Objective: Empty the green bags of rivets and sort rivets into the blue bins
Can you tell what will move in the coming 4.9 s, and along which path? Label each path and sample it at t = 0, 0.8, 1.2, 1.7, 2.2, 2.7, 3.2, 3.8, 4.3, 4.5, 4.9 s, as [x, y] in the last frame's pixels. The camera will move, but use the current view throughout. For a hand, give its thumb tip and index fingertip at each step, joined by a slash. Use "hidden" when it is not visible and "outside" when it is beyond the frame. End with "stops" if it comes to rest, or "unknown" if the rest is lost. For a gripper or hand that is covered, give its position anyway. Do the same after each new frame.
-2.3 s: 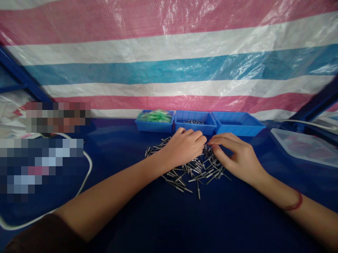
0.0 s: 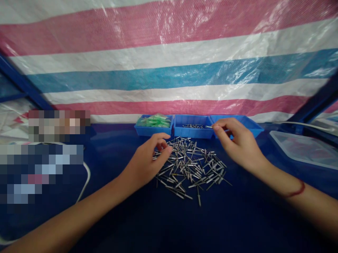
pile of silver rivets: [188, 164] [188, 164] [184, 166] [185, 167] [178, 158] [177, 160] [179, 161] [174, 159] stops
left hand: [169, 149]/[168, 139] [150, 142]/[155, 141] [164, 164]/[159, 136] [172, 201]/[172, 144] [184, 176]/[180, 146] [176, 155]/[177, 145] [187, 169]/[185, 158] [188, 168]/[188, 166] [190, 171]/[191, 169] [188, 170]/[189, 169] [184, 167]/[182, 166]
right hand: [214, 129]/[212, 132] [203, 152]/[199, 145] [212, 205]/[198, 148] [203, 203]/[195, 145] [184, 168]/[182, 160] [187, 165]/[184, 162] [192, 162]/[182, 156] [190, 169]/[189, 166] [192, 170]/[190, 167] [193, 171]/[189, 167] [194, 169]/[193, 166]

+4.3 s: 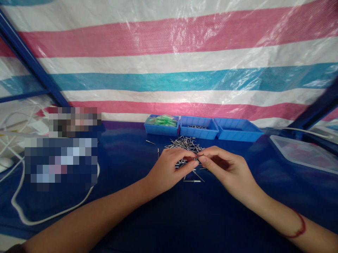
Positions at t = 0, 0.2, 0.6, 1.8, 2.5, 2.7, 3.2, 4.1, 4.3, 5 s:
silver rivet: [192, 181] [192, 181] [192, 181] [196, 183] [186, 171] [194, 161] [195, 156] [198, 156] [199, 161] hidden
left hand: [197, 162]/[198, 161] [196, 161]/[196, 161] [192, 159]/[190, 157] [194, 179]/[190, 181] [189, 158]/[191, 164] [193, 161]/[194, 166] [192, 159]/[193, 155] [190, 156]/[193, 154] [192, 158]/[195, 159] [150, 142]/[152, 142]
right hand: [200, 160]/[198, 158] [200, 161]/[197, 158] [201, 160]/[199, 158] [228, 134]/[224, 131] [216, 141]/[213, 136] [197, 164]/[195, 163] [197, 163]/[194, 163] [201, 161]/[202, 161] [202, 166]/[204, 167] [238, 128]/[236, 124]

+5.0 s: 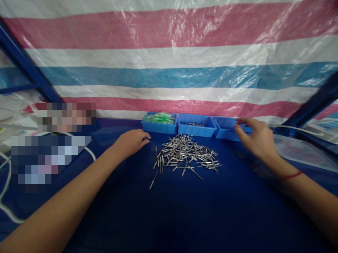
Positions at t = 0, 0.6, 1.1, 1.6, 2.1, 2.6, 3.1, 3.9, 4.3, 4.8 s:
silver rivet: [148, 140] [192, 158] [195, 159] [191, 158] [197, 151] hidden hidden hidden hidden hidden
silver rivet: hidden hidden hidden hidden hidden hidden [187, 170] [193, 159] [190, 157] [192, 153]
left hand: [147, 140]/[149, 140] [189, 159]/[190, 163] [196, 164]/[197, 166] [192, 161]/[192, 159] [192, 160]/[190, 155] [188, 172]/[185, 165] [186, 163]/[184, 165] [194, 162]/[195, 162] [190, 160]/[191, 159] [190, 161]/[188, 154]
right hand: [235, 126]/[234, 122] [196, 161]/[192, 157] [197, 162]/[196, 161] [200, 159]/[197, 157] [203, 150]/[200, 154] [236, 123]/[236, 132] [202, 151]/[201, 154] [196, 162]/[193, 159] [196, 160]/[194, 157] [199, 153]/[196, 155]

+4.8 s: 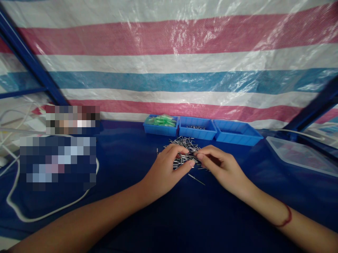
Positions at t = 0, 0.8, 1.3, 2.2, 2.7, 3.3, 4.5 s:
silver rivet: hidden [188, 169] [195, 162] [193, 160] [194, 157] hidden hidden
left hand: [190, 162]/[188, 156] [184, 166]/[183, 170] [190, 162]/[192, 164] [190, 158]/[192, 159] [189, 158]/[192, 157] [183, 159]/[183, 160] [193, 163]/[192, 168]
right hand: [199, 155]/[197, 157] [218, 135]/[217, 144] [196, 166]/[193, 162] [194, 163]/[188, 162] [197, 161]/[195, 161] [227, 132]/[227, 133] [198, 164]/[195, 163]

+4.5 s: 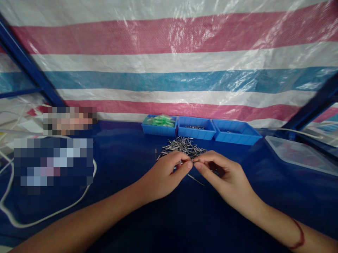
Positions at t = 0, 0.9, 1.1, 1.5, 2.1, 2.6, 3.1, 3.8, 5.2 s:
silver rivet: [192, 162] [191, 161] [190, 161] [237, 119] hidden hidden hidden hidden hidden
silver rivet: hidden hidden hidden [154, 183] [173, 169] [190, 165] [189, 170] [192, 164] hidden
left hand: [192, 164]/[191, 169] [190, 163]/[188, 161] [191, 163]/[187, 160] [157, 168]/[148, 173] [170, 171]/[166, 178] [191, 176]/[187, 179] [194, 178]/[184, 182] [192, 170]/[191, 170] [191, 181]/[191, 180]
right hand: [197, 165]/[194, 165] [195, 165]/[193, 166] [194, 166]/[191, 166] [233, 127]/[235, 133] [201, 152]/[201, 158] [191, 168]/[188, 163] [191, 173]/[190, 172] [196, 169]/[195, 169] [231, 128]/[229, 136]

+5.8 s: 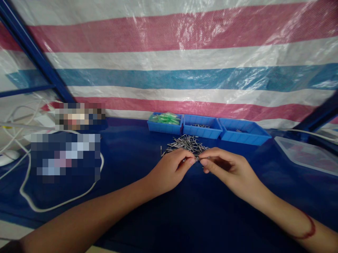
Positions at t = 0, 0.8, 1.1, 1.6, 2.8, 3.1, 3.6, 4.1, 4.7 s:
left hand: [194, 159]/[195, 163] [199, 164]/[201, 164] [196, 161]/[197, 160] [196, 160]/[195, 157] [177, 159]/[179, 162] [173, 159]/[173, 162] [179, 153]/[177, 158] [183, 155]/[180, 159] [197, 161]/[196, 164]
right hand: [202, 163]/[198, 158] [202, 163]/[200, 161] [201, 162]/[198, 159] [200, 164]/[195, 163] [211, 145]/[209, 157] [203, 157]/[206, 169] [199, 164]/[205, 175] [202, 167]/[205, 176] [202, 168]/[199, 163]

